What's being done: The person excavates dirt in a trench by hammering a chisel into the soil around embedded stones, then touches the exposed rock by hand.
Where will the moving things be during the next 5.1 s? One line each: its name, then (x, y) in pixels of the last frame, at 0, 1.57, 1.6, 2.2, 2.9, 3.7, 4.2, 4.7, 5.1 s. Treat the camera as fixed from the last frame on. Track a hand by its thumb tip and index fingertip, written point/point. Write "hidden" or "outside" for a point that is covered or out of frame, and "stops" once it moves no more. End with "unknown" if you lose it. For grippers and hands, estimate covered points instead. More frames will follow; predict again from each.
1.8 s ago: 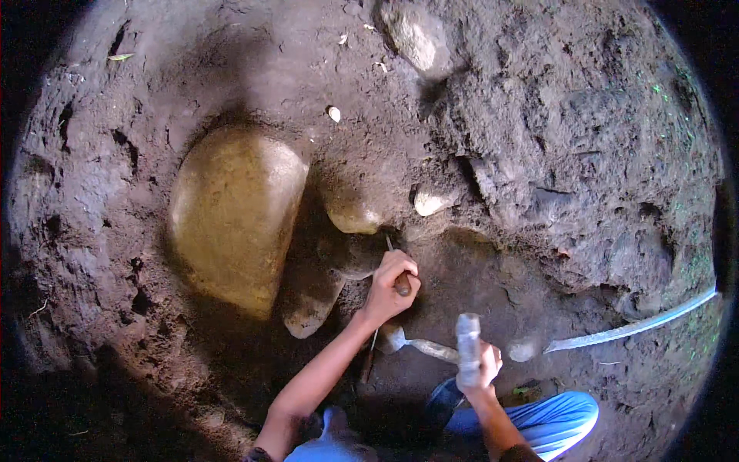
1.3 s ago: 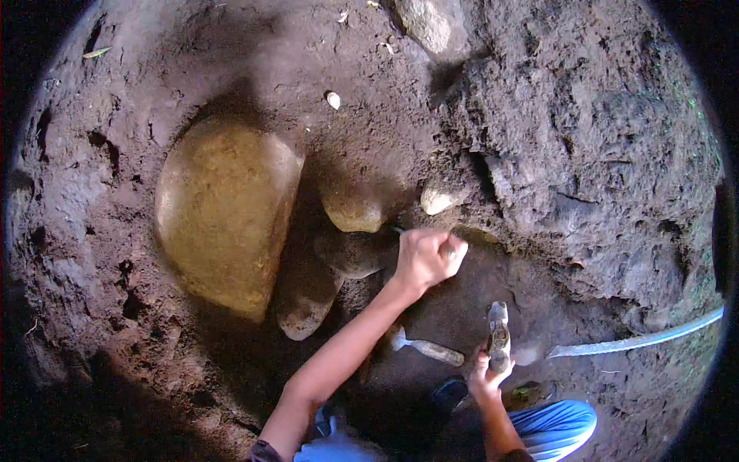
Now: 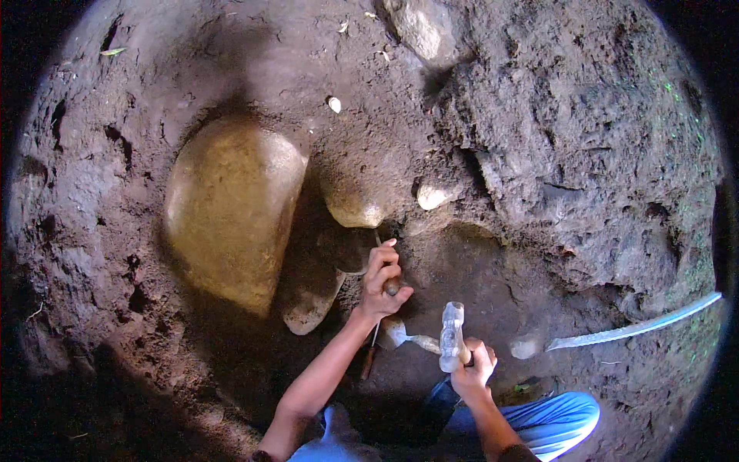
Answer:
ball-peen hammer with wooden handle: (458, 346) (446, 349) (446, 349) (423, 342) (402, 330) (402, 332) (408, 332) (442, 325) (439, 329)
thin chisel with wooden handle: (386, 266) (386, 267) (386, 266) (376, 264) (382, 263) (378, 263) (377, 263) (339, 240) (374, 259)
left hand: (418, 290)/(399, 274) (408, 283)/(395, 282) (408, 280)/(394, 280) (401, 262)/(383, 274) (403, 259)/(387, 272) (400, 262)/(383, 273) (397, 262)/(382, 271) (330, 225)/(338, 259) (369, 269)/(367, 289)
right hand: (439, 355)/(463, 348) (429, 359)/(449, 346) (429, 358)/(449, 346) (412, 354)/(429, 344) (402, 360)/(421, 345) (407, 355)/(422, 348) (408, 349)/(425, 341) (431, 336)/(444, 336) (431, 341)/(443, 336)

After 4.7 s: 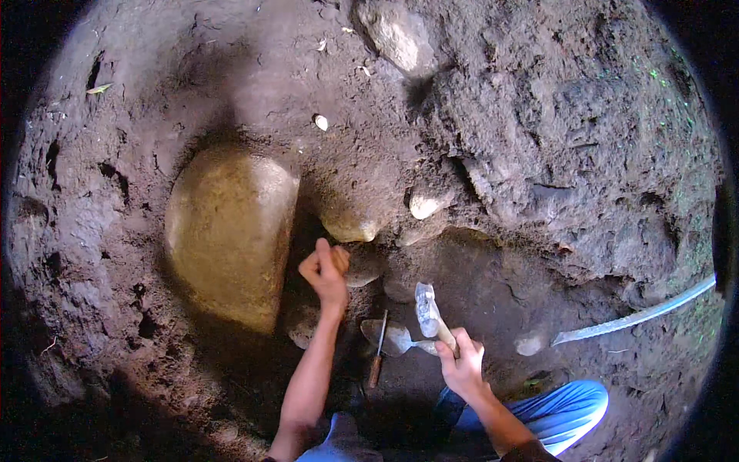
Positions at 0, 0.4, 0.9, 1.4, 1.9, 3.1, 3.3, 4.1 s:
ball-peen hammer with wooden handle: (442, 330) (440, 334) (483, 328) (486, 306) (476, 312) (467, 325) (465, 319) (487, 332)
thin chisel with wooden handle: (335, 256) (370, 273) (405, 291) (418, 268) (426, 263) (419, 269) stops
left hand: (325, 242)/(336, 274) (366, 283)/(366, 302) (431, 304)/(415, 301) (446, 295)/(426, 289) (461, 269)/(449, 277) (441, 283)/(440, 280) stops
right hand: (432, 343)/(445, 341) (433, 347)/(445, 341) (479, 347)/(491, 335) (486, 321)/(490, 316) (472, 326)/(474, 328) (468, 340)/(454, 347) stops

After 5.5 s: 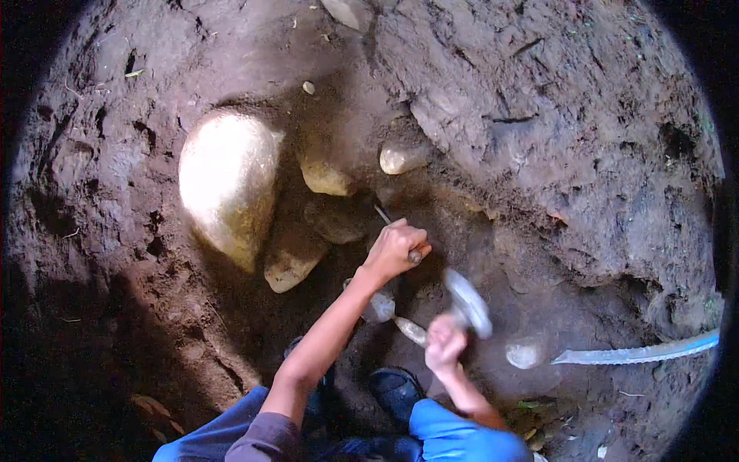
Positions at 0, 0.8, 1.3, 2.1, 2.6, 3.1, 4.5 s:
ball-peen hammer with wooden handle: (460, 318) (425, 289) (421, 285) (483, 303) (469, 288) (453, 291) (453, 291)
thin chisel with wooden handle: (398, 233) (387, 227) (381, 225) (396, 246) (385, 243) (331, 256) (318, 275)
wider chisel with reddish-brown wooden handle: hidden (355, 318) (355, 318) (355, 318) (355, 318) (355, 318) (376, 268)
left hand: (418, 250)/(408, 249) (417, 236)/(403, 236) (416, 235)/(400, 234) (433, 255)/(419, 268) (412, 244)/(404, 260) (362, 291)/(348, 295) (376, 263)/(373, 272)
right hand: (436, 319)/(428, 322) (426, 306)/(425, 300) (431, 307)/(425, 316) (478, 310)/(459, 315) (459, 307)/(459, 307) (404, 326)/(412, 308) (410, 314)/(416, 298)

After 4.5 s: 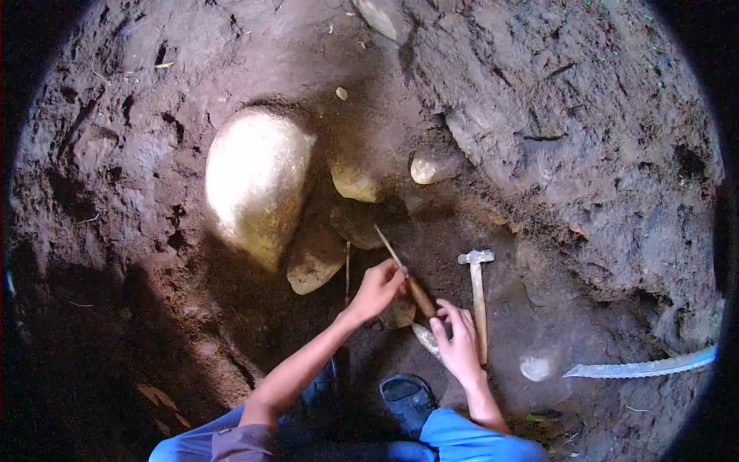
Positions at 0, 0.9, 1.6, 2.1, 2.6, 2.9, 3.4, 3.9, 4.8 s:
ball-peen hammer with wooden handle: (478, 303) (478, 303) (477, 291) (478, 297) (486, 304) (474, 307) (443, 299) (464, 294) (467, 324)
wider chisel with reddish-brown wooden handle: (406, 274) (419, 261) (414, 239) (416, 237) (421, 234) (420, 235) (416, 233) (418, 233) (425, 227)
left hand: (405, 270)/(401, 278) (412, 265)/(415, 242) (412, 261)/(424, 246) (411, 259)/(425, 246) (414, 249)/(429, 236) (415, 250)/(429, 238) (415, 247)/(427, 236) (415, 243)/(429, 232) (417, 236)/(427, 225)
right hand: (435, 321)/(442, 306) (422, 285)/(426, 273) (462, 297)/(471, 282) (476, 310)/(490, 290) (478, 319)/(481, 308) (458, 320)/(459, 306) (443, 317)/(449, 306) (456, 311)/(454, 308) (442, 311)/(447, 297)

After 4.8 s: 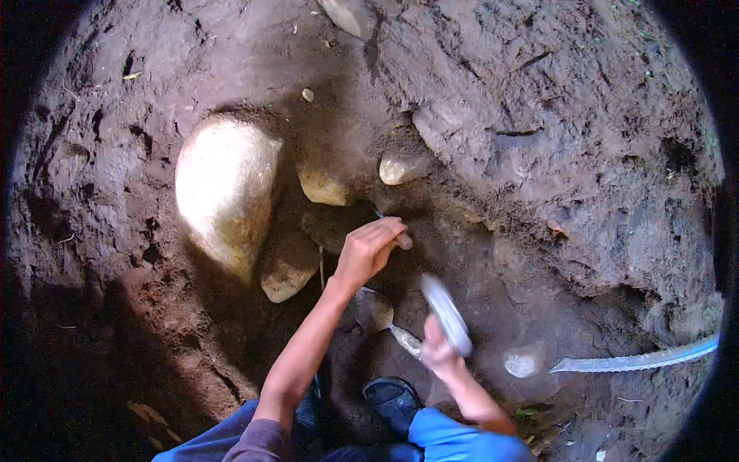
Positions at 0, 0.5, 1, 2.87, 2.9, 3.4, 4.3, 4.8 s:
ball-peen hammer with wooden handle: (445, 323) (463, 330) (455, 329) (436, 326) (428, 319) (480, 304) (469, 304) (468, 303)
wider chisel with reddish-brown wooden handle: (394, 230) (394, 232) (393, 232) (375, 225) (377, 230) (371, 237) (363, 250) (299, 253)
left hand: (386, 239)/(396, 227) (389, 244)/(397, 233) (384, 244)/(394, 232) (373, 240)/(379, 225) (374, 241)/(381, 225) (404, 254)/(375, 254) (380, 280)/(361, 283) (323, 254)/(306, 263)
right hand: (418, 313)/(422, 298) (427, 312)/(430, 293) (416, 309)/(421, 303) (406, 302)/(413, 301) (405, 299)/(413, 299) (474, 312)/(461, 318) (459, 313)/(449, 321) (461, 311)/(449, 321)

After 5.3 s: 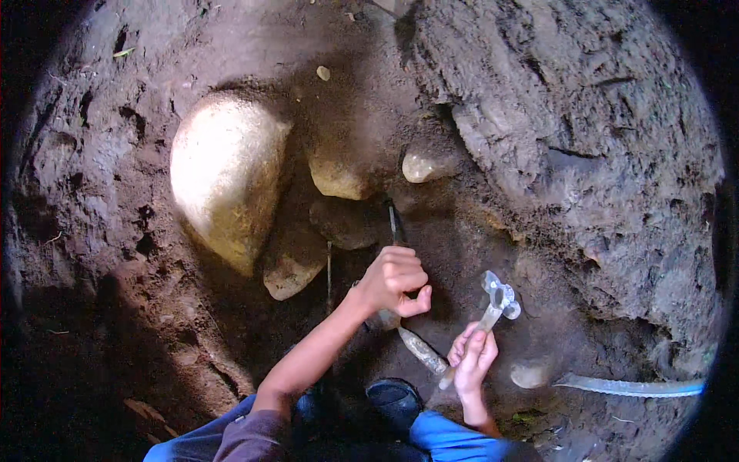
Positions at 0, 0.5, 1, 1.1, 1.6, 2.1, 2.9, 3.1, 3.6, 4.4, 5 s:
ball-peen hammer with wooden handle: (490, 319) (493, 322) (490, 321) (489, 321) (477, 321) (455, 326) (450, 348) (438, 327) (450, 340) (485, 347) (480, 328)
wider chisel with reddish-brown wooden handle: (397, 249) (402, 245) (400, 241) (400, 241) (398, 240) (400, 242) (402, 241) (401, 240) (403, 238) (397, 245) (405, 264)
left hand: (426, 289)/(403, 288) (430, 274)/(407, 276) (433, 272)/(410, 274) (433, 272)/(410, 273) (427, 248)/(406, 259) (429, 258)/(416, 260) (429, 257)/(415, 259) (430, 256)/(415, 259) (429, 257)/(416, 258) (416, 270)/(400, 269) (428, 301)/(410, 300)

